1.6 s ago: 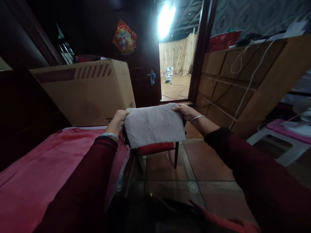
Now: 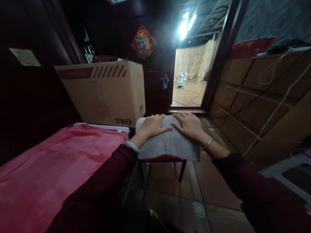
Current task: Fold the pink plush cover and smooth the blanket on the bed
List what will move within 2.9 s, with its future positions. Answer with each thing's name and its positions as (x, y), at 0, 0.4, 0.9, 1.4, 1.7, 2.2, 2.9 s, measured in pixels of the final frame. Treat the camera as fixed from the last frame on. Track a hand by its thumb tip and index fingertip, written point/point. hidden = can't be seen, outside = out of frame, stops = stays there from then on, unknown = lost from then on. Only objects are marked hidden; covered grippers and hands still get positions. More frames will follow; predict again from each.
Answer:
left hand: (172, 128)/(165, 117) (168, 130)/(161, 118) (157, 131)/(155, 115) (164, 132)/(161, 115) (165, 132)/(161, 115) (164, 132)/(161, 116) (123, 178)/(125, 158)
right hand: (170, 123)/(170, 115) (171, 123)/(170, 115) (178, 118)/(177, 109) (192, 117)/(190, 112) (195, 115)/(189, 112) (174, 125)/(173, 115) (166, 141)/(162, 129)

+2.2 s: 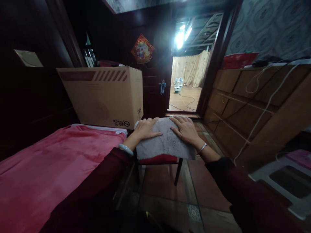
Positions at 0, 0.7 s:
left hand: (161, 134)/(158, 118) (121, 177)/(123, 158)
right hand: (170, 127)/(169, 118) (162, 141)/(160, 130)

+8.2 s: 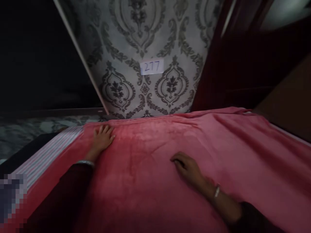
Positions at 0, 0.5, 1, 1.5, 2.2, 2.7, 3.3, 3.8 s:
pink fleece blanket: (177, 168) (177, 168) (178, 161) (176, 159) (174, 155) stops
left hand: (112, 133)/(111, 127) (151, 133)/(149, 127) (164, 135)/(160, 129) (163, 136)/(160, 128) (162, 133)/(158, 127) stops
right hand: (177, 161)/(170, 162) (174, 159)/(169, 160) (200, 118)/(192, 117) unknown

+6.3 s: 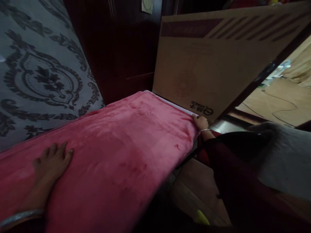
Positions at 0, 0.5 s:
right hand: (192, 116)/(193, 121) (201, 119)/(201, 120)

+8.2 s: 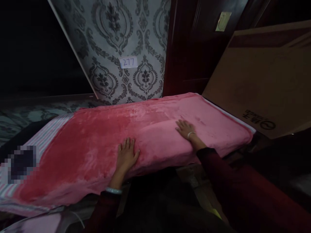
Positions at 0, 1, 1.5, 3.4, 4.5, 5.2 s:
pink fleece blanket: (141, 136) (138, 132) (140, 130) (149, 131) (147, 135) (141, 136)
left hand: (138, 150)/(133, 140) (125, 128)/(122, 124) (125, 127)/(121, 123) (139, 126)/(135, 126) (114, 148)/(110, 142) (114, 148)/(110, 141)
right hand: (176, 129)/(175, 123) (171, 117)/(171, 113) (146, 121)/(143, 117) (177, 131)/(175, 125) (143, 143)/(142, 134) (196, 131)/(199, 127)

